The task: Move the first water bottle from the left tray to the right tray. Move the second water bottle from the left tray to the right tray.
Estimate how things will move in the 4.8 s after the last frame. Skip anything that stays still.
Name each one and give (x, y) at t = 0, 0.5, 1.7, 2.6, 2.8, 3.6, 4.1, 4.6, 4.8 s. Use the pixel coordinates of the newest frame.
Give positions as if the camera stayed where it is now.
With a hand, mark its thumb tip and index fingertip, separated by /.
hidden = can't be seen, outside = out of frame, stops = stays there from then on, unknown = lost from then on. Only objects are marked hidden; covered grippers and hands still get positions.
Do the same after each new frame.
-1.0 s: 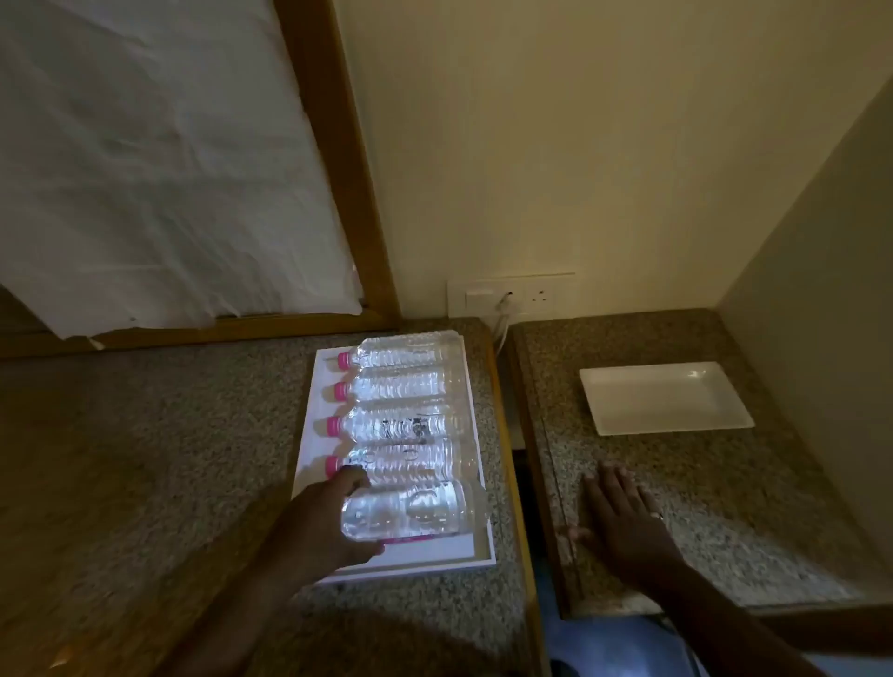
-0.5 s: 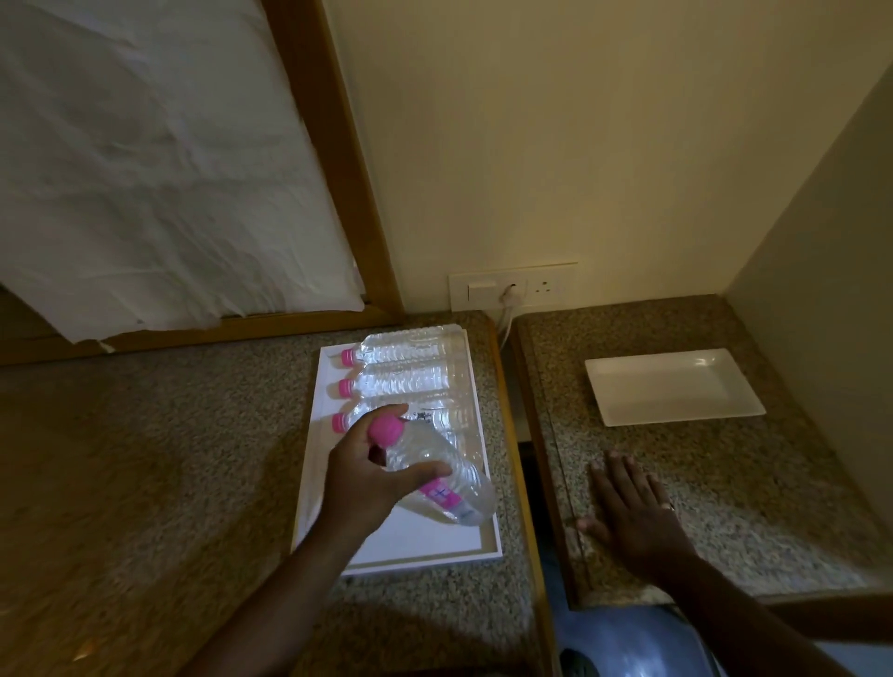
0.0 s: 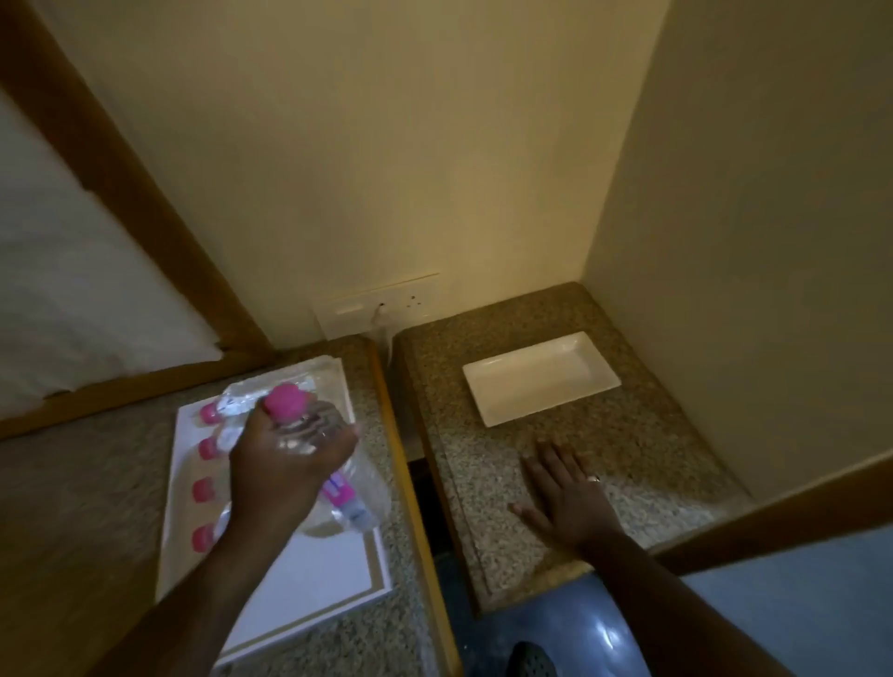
clear water bottle with pink cap: (328, 461) (558, 323) (589, 335) stops
clear water bottle with pink cap: (300, 516) (300, 516) (300, 516) (288, 528) (294, 549) (319, 510) (323, 457) (515, 348) (547, 342)
left hand: (364, 434)/(322, 406) (603, 308)/(564, 278) (590, 379)/(513, 316) (279, 568)/(260, 504) (275, 591)/(259, 518) (365, 524)/(318, 457) (363, 463)/(322, 417) (552, 357)/(508, 318) (577, 355)/(550, 313)
right hand: (515, 502)/(527, 454) (571, 469)/(584, 426) (574, 468)/(586, 426) (503, 502)/(521, 461) (507, 502)/(526, 460) (509, 498)/(525, 458) (540, 483)/(562, 449) (585, 463)/(600, 427) (586, 463)/(600, 425)

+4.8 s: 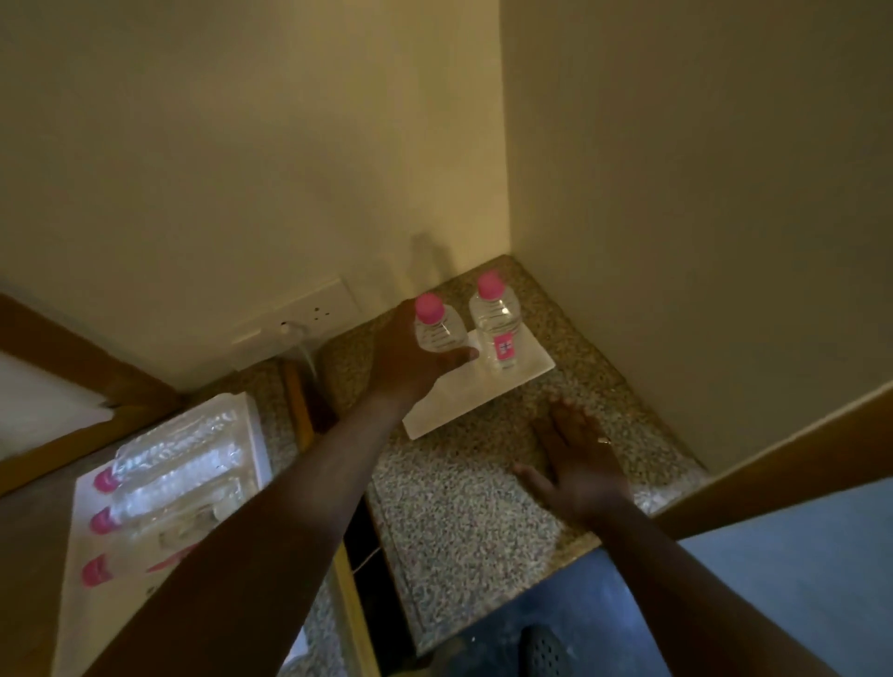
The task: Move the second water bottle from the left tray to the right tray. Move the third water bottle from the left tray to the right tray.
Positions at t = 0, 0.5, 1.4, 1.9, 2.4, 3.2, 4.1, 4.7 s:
clear water bottle with pink cap: (167, 539) (167, 539) (167, 539) (178, 569) (205, 598) (197, 560) (392, 362) (406, 360)
left hand: (477, 352)/(438, 309) (489, 353)/(451, 314) (279, 526)/(241, 469) (236, 590)/(227, 524) (176, 662)/(156, 590) (240, 573)/(192, 525) (418, 376)/(389, 329) (431, 372)/(405, 330)
right hand: (517, 464)/(537, 415) (518, 462)/(537, 416) (465, 504)/(491, 466) (420, 548)/(439, 501) (421, 543)/(439, 492) (417, 544)/(436, 497) (502, 448)/(530, 407) (497, 446)/(528, 405)

